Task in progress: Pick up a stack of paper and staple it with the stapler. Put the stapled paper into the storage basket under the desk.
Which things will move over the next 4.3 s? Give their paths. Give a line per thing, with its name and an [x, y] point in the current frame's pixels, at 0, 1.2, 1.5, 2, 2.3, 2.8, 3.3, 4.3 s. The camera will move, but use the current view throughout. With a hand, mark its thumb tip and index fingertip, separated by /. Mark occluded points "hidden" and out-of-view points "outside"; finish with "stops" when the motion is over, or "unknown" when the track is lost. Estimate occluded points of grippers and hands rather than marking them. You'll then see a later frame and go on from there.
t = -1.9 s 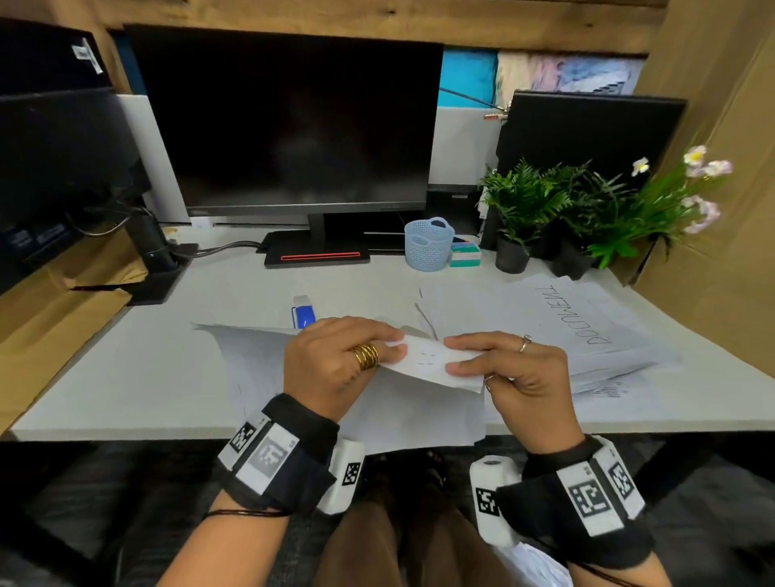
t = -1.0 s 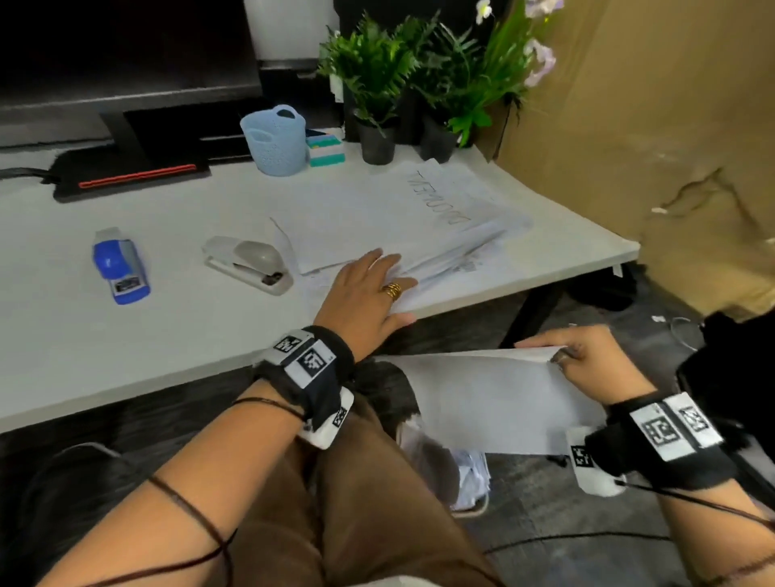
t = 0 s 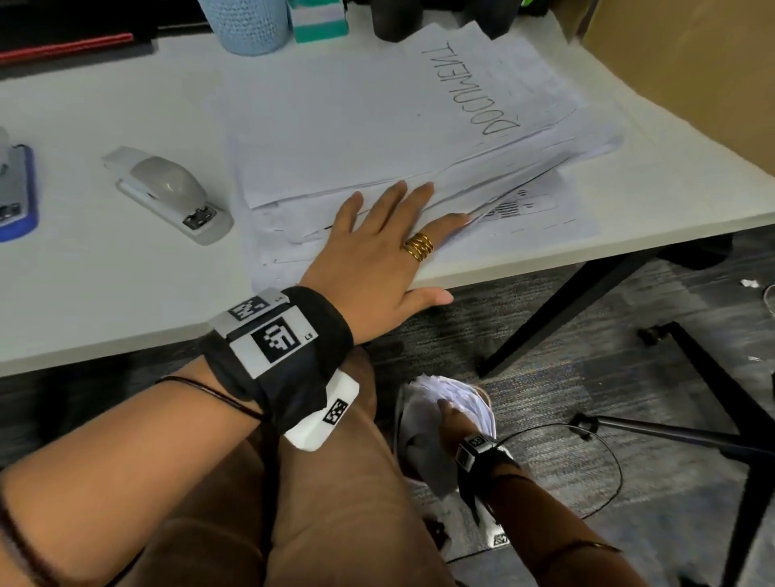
white stapled paper set: [423, 433] [411, 453] [411, 453] [411, 453] [411, 453] hidden hidden hidden
paper set marked DOCUMENT: [381, 121] [381, 121] [381, 121] [337, 129] [334, 134] [333, 143] outside [4, 335]
left hand: [453, 288]/[455, 209] [407, 223]/[391, 157] [349, 202]/[359, 171] [344, 204]/[339, 174] [338, 207]/[338, 200] [359, 242]/[368, 232] unknown
right hand: [434, 424]/[443, 416] [496, 271]/[495, 313] [441, 212]/[437, 220] [428, 228]/[445, 210] [456, 186]/[449, 193] [453, 143]/[468, 137] outside [85, 162]/[174, 129]

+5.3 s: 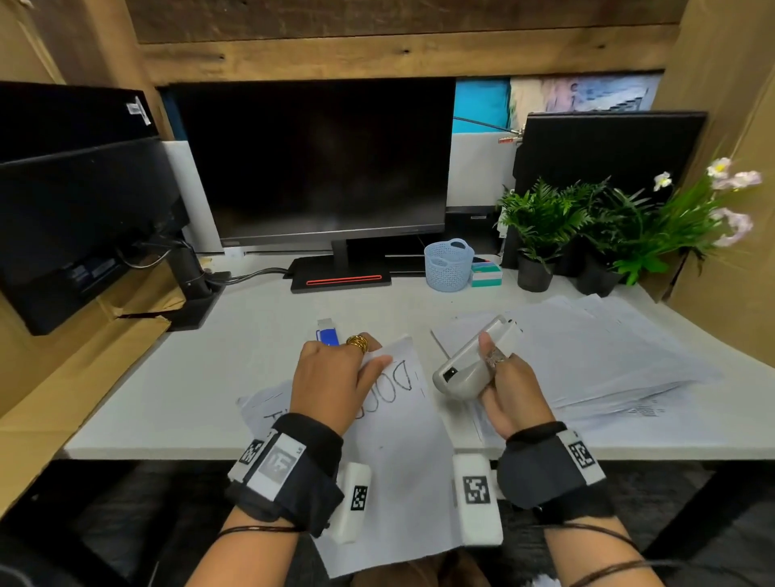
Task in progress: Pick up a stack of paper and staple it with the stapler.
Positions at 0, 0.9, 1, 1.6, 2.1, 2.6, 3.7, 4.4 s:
paper set marked DOCUMENT: [387, 450] [402, 443] [408, 440] [417, 446] [397, 453] [364, 472] [455, 443] [560, 505]
grey stapler: [476, 359] [489, 364] [483, 365] [484, 360] [437, 350] [397, 356] stops
left hand: [386, 347]/[364, 363] [410, 362]/[389, 376] [428, 378]/[399, 368] [421, 364]/[382, 386] [390, 362]/[344, 386] [342, 371]/[313, 375] [432, 377]/[442, 382] [521, 459]/[519, 448]
right hand: [478, 339]/[469, 340] [485, 322]/[481, 335] [479, 326]/[475, 335] [494, 324]/[479, 335] [440, 300]/[440, 325] [387, 343]/[407, 347] [488, 403]/[480, 396] [593, 491]/[585, 458]

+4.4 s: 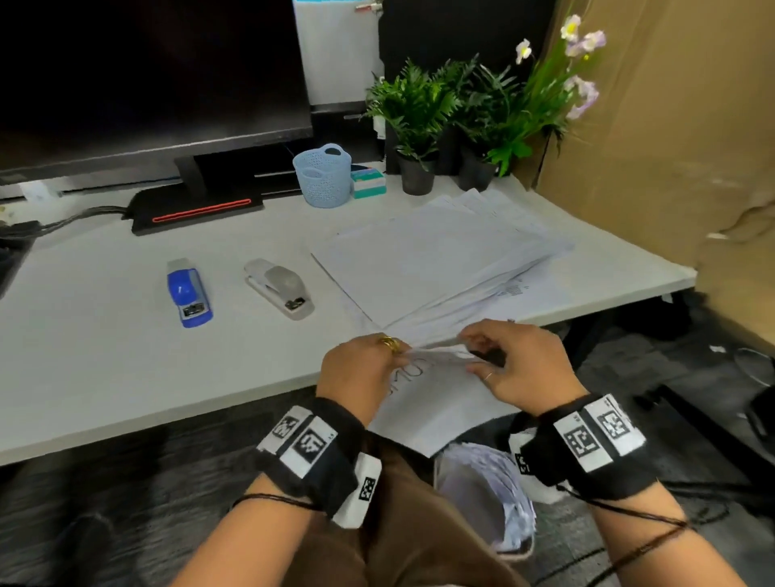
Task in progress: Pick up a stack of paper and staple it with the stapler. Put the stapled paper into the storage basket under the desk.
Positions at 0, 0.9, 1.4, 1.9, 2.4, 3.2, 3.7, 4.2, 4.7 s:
paper set marked DOCUMENT: [434, 393] [485, 448] [463, 479] [463, 493] [472, 485] [472, 485] hidden hidden hidden
blank white paper set: [430, 260] [430, 260] [430, 260] [430, 260] [430, 260] [421, 274] [453, 225] [301, 377] [280, 418]
left hand: [406, 360]/[403, 350] [498, 319]/[476, 283] [497, 319]/[475, 286] [492, 321]/[470, 289] [492, 321]/[474, 290] [445, 325]/[448, 320] [408, 220]/[388, 149] [232, 265]/[228, 255] [211, 307]/[208, 305]
right hand: [469, 371]/[460, 344] [539, 437]/[536, 434] [478, 498]/[487, 480] [466, 495]/[479, 468] [502, 358]/[508, 368] [495, 286]/[503, 276] [563, 237]/[579, 206] [372, 270]/[383, 296] [258, 297]/[288, 281]

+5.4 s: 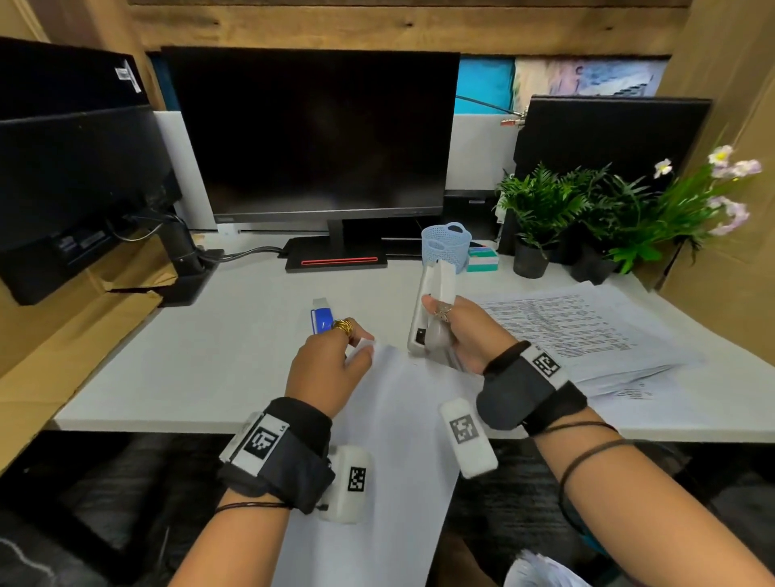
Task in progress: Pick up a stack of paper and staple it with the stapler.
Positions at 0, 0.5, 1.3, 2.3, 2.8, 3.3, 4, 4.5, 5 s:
blank white paper set: [387, 460] [390, 456] [407, 448] [383, 471] [370, 479] [418, 436] [591, 487] outside outside
grey stapler: [432, 309] [469, 316] [464, 331] [416, 326] [408, 341] stops
left hand: [368, 343]/[367, 348] [390, 354]/[388, 354] [420, 378]/[414, 376] [383, 362]/[383, 333] [353, 367]/[358, 360] [405, 390]/[402, 386] [571, 422]/[562, 391] [611, 447]/[606, 384] [611, 457]/[609, 383]
right hand: [422, 297]/[416, 298] [467, 292]/[474, 280] [455, 290]/[444, 303] [398, 303]/[426, 308] [392, 323]/[416, 318] [444, 390]/[438, 393] [651, 478]/[608, 461] [654, 563]/[623, 554] [628, 570]/[606, 554]

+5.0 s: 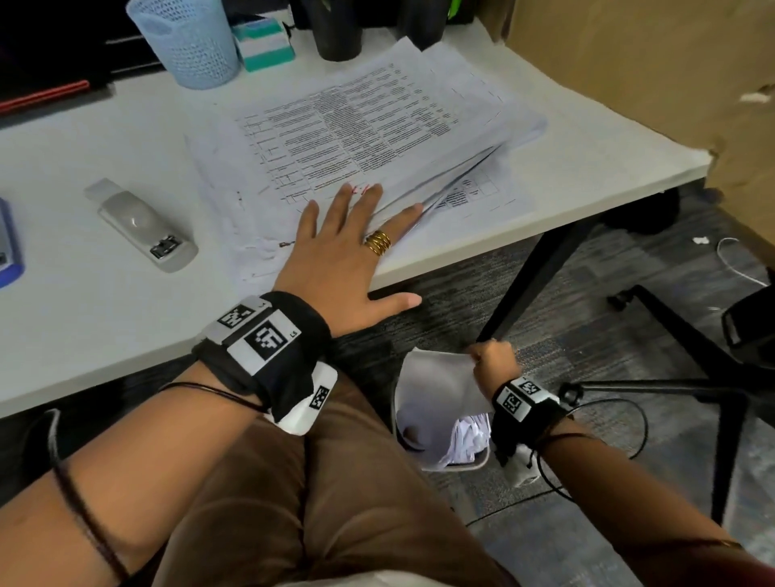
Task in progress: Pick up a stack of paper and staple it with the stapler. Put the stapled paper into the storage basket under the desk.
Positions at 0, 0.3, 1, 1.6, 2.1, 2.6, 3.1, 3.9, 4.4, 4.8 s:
blank white paper set: [434, 399] [428, 428] [423, 435] stops
printed paper set with red mark: [351, 133] [351, 133] [351, 133] [341, 179] [334, 141] [180, 353] [133, 394] [128, 380] [131, 368] [167, 353]
grey stapler: [142, 225] [142, 225] [142, 225] [142, 225] [142, 225] hidden hidden [220, 194] [221, 178] [160, 197]
left hand: [423, 295]/[416, 198] [421, 298]/[417, 196] [379, 227]/[362, 182] [341, 284]/[350, 254] [197, 115]/outside outside outside outside outside/[2, 264] [66, 260]/[47, 298]
right hand: [482, 361]/[466, 352] [424, 423]/[435, 392] [427, 294]/[430, 308] [413, 191]/[421, 217] [459, 125]/[446, 96] [141, 232]/[218, 264] [138, 245]/[167, 217] [165, 152]/[193, 146] [159, 111]/[195, 133] [114, 136]/[128, 154]

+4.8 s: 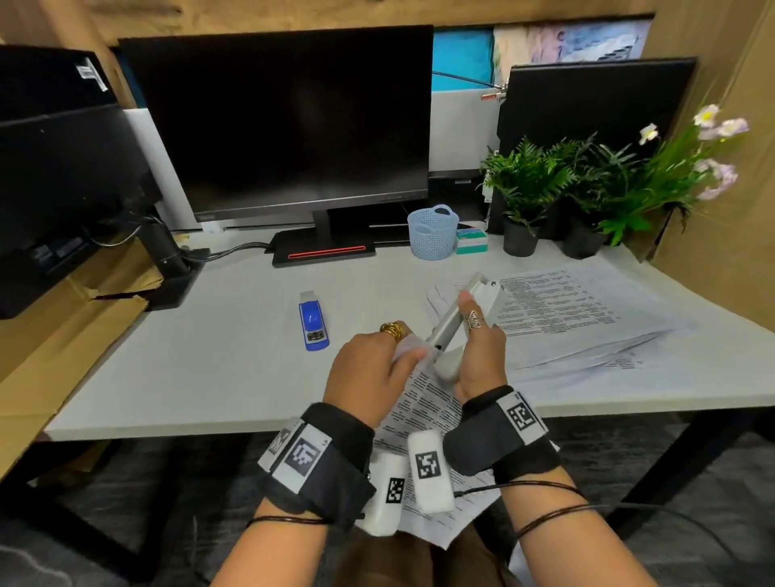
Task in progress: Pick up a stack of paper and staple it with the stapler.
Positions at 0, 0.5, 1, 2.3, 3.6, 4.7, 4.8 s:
printed paper set with red mark: [418, 418] [428, 422] [383, 462] [473, 411] [618, 546] outside outside
grey stapler: [463, 324] [463, 326] [410, 339] [405, 348] stops
left hand: [425, 346]/[404, 363] [427, 349]/[406, 364] [347, 355]/[339, 354] [420, 385]/[416, 360] [629, 414]/[635, 365] [617, 427]/[623, 350] [628, 420]/[623, 348]
right hand: [457, 293]/[453, 301] [460, 298]/[456, 308] [401, 320]/[419, 323] [528, 374]/[526, 375] [687, 522]/[648, 509] [567, 517]/[569, 522] [586, 486]/[591, 500]

